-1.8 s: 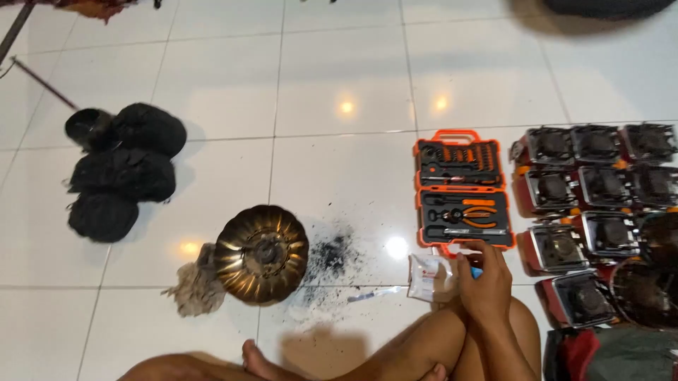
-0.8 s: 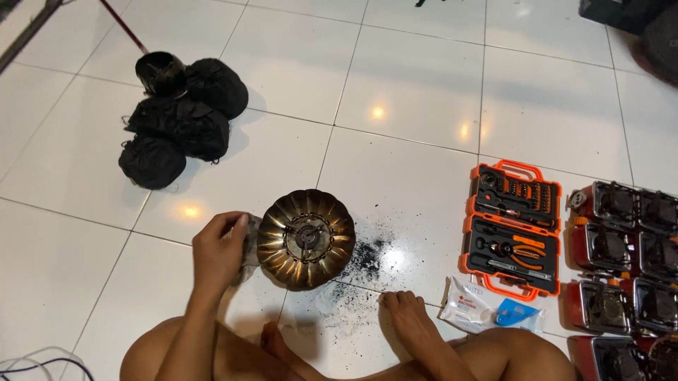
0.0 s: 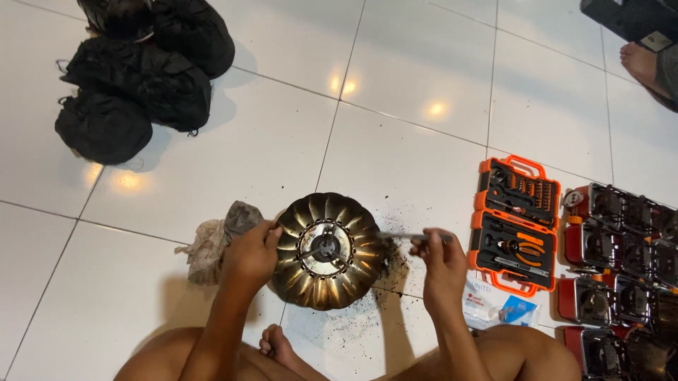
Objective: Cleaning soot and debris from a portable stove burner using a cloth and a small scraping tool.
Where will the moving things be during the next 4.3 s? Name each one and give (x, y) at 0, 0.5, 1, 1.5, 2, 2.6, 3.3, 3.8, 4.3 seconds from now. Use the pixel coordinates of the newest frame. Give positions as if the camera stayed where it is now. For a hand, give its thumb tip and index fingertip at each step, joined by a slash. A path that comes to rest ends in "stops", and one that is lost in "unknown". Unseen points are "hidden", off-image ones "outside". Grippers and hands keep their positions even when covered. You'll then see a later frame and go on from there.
thin metal scraper blade: (408, 236) (388, 217) (379, 220) (380, 220) (380, 221) (389, 217) (353, 202) (346, 207) (349, 195)
right hand: (434, 236)/(424, 231) (407, 218)/(396, 214) (399, 215)/(390, 215) (399, 217)/(390, 216) (401, 219)/(392, 218) (422, 216)/(411, 215) (375, 192)/(368, 196) (370, 191)/(364, 195) (369, 188)/(361, 191)

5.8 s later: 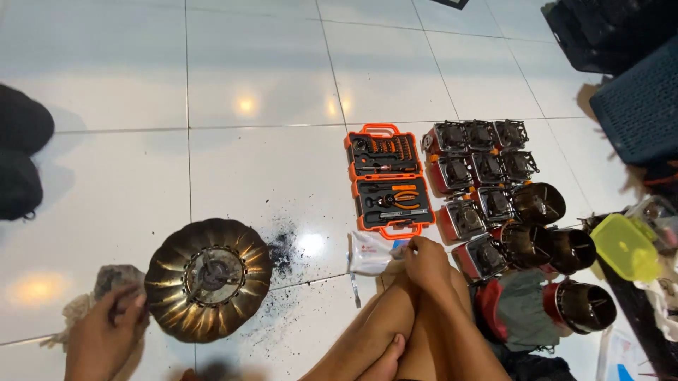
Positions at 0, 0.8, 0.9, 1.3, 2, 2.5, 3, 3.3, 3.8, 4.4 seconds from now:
white and blue wet wipes pack: (379, 253) (413, 256) (425, 278) (403, 345) (402, 348) (403, 349) (405, 344) (426, 253) (363, 181) (346, 169)
white wet wipe: hidden hidden hidden (417, 307) (420, 325) outside outside (439, 330) (388, 231) (391, 280)
right hand: (408, 253)/(410, 253) (466, 249)/(450, 249) (472, 265)/(450, 258) (428, 313)/(419, 310) (438, 322)/(434, 328) (469, 313)/(469, 304) (423, 323)/(414, 319) (443, 252)/(445, 260) (383, 170)/(381, 177) (427, 224)/(417, 242)

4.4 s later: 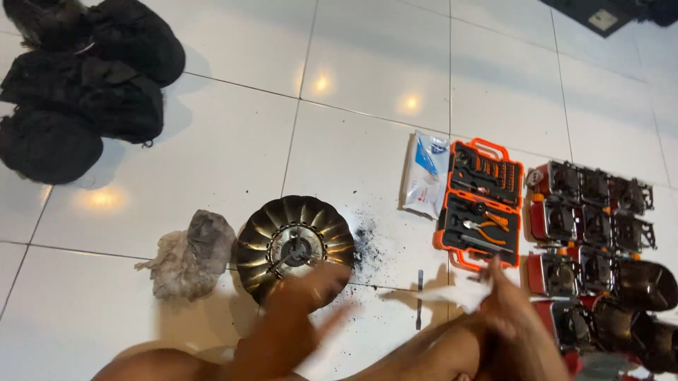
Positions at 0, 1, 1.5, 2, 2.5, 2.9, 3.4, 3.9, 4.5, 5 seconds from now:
portable stove with fluted brass windshield: (295, 250) (298, 254) (301, 250) (300, 253) (300, 254) (297, 258) (307, 256) (308, 252) (301, 252) (308, 255)
white wet wipe: (443, 296) (322, 240) (307, 273) (329, 255) (312, 275) (360, 250) (312, 296) (316, 294) stops
left hand: (348, 309)/(348, 285) (236, 303)/(271, 304) (244, 301)/(278, 320) (246, 302)/(279, 314) (247, 304)/(274, 328) (240, 308)/(277, 299) (293, 318)/(301, 314) (288, 315)/(297, 314) (296, 313)/(310, 308) (266, 312)/(276, 302)
right hand: (500, 256)/(482, 269) (317, 258)/(312, 231) (306, 329)/(273, 304) (337, 268)/(329, 253) (325, 291)/(318, 284) (369, 267)/(367, 255) (331, 323)/(310, 312) (325, 315)/(308, 297) (318, 311)/(309, 285) (328, 309)/(315, 289)

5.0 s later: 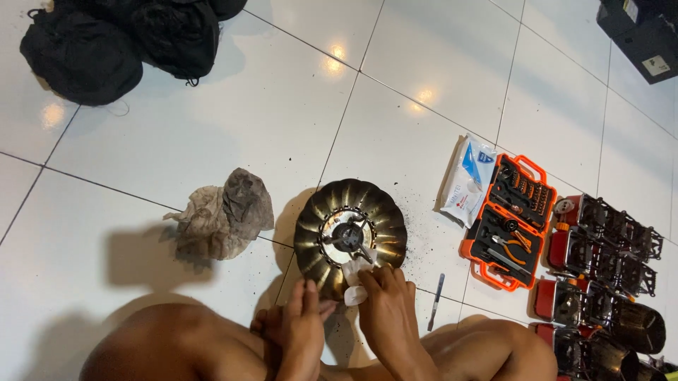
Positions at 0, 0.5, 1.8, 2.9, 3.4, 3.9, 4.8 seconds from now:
portable stove with fluted brass windshield: (351, 238) (358, 240) (364, 242) (372, 249) stops
thin metal scraper blade: (436, 302) (436, 302) (436, 302) (436, 302) (436, 302) (436, 302) (475, 275)
white wet wipe: (357, 277) (354, 273) (343, 281) (365, 289) (380, 284) (356, 270) (356, 270)
left hand: (309, 287)/(312, 278) (319, 290)/(310, 277) (327, 295)/(321, 283) (332, 296)/(326, 287) (322, 290)/(317, 278) (296, 270)/(296, 268) (307, 244)/(303, 235)
right hand: (369, 296)/(359, 275) (354, 296)/(346, 275) (356, 277)/(346, 265) (374, 286)/(366, 274) (393, 288)/(388, 281) (436, 293)/(432, 278) (458, 292)/(460, 284)

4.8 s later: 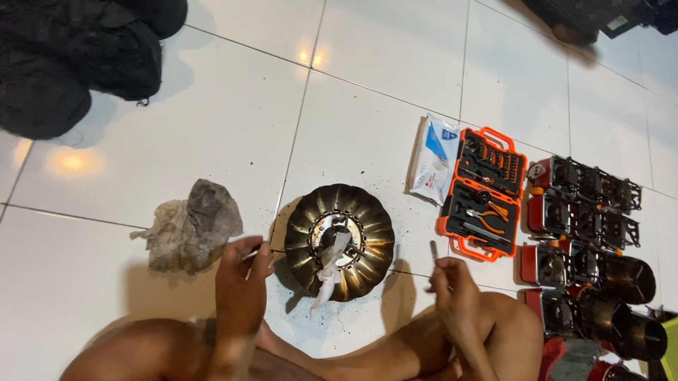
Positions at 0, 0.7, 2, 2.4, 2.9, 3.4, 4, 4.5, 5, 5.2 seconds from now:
portable stove with fluted brass windshield: (339, 241) (330, 246) (333, 243) (332, 242) (333, 239) (333, 237) (330, 234) (330, 236) (330, 235) (329, 225)
thin metal scraper blade: (434, 257) (364, 307) (295, 275) (301, 279) (298, 266) (303, 268) (299, 264) (310, 273) (317, 273) (306, 264)
white wet wipe: (332, 267) (332, 267) (309, 262) (311, 267) (301, 259) (304, 262) (307, 261) (317, 270) (321, 274) (312, 257)
left hand: (265, 252)/(263, 244) (290, 232)/(280, 230) (277, 238)/(284, 233) (276, 239)/(281, 234) (276, 239)/(284, 232) (276, 240)/(279, 228) (274, 240)/(279, 227) (277, 243)/(286, 232) stops
right hand: (434, 275)/(436, 267) (375, 298)/(382, 296) (328, 297)/(317, 276) (329, 300)/(315, 281) (324, 287)/(308, 270) (326, 290)/(312, 275) (327, 285)/(311, 268) (332, 286)/(320, 274) (345, 290)/(328, 276) (325, 286)/(312, 265)

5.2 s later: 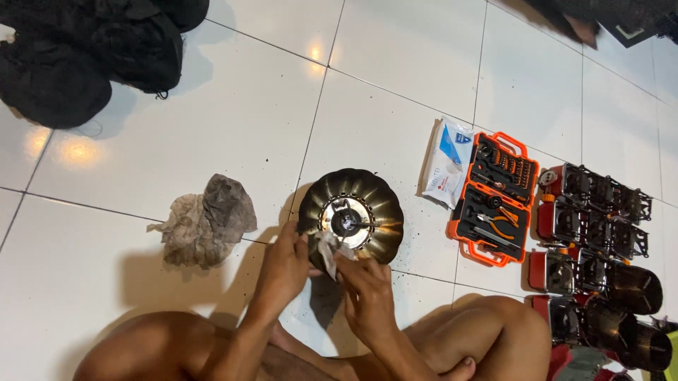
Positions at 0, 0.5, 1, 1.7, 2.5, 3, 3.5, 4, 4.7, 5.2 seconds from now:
thin metal scraper blade: (336, 254) (334, 261) (341, 258) (342, 259) (346, 263) (342, 245) (365, 263) (335, 249) (344, 262) (347, 262)
left hand: (304, 240)/(309, 229) (314, 258)/(304, 240) (313, 248)/(309, 220) (316, 253)/(314, 229) stops
right hand: (346, 280)/(335, 258) (346, 290)/(336, 265) (349, 282)/(342, 265) (348, 280)/(340, 265) (356, 285)/(348, 266) (356, 269)/(340, 249) (376, 295)/(374, 275) (341, 278)/(336, 255) (356, 282)/(347, 265) (363, 284)/(350, 266)

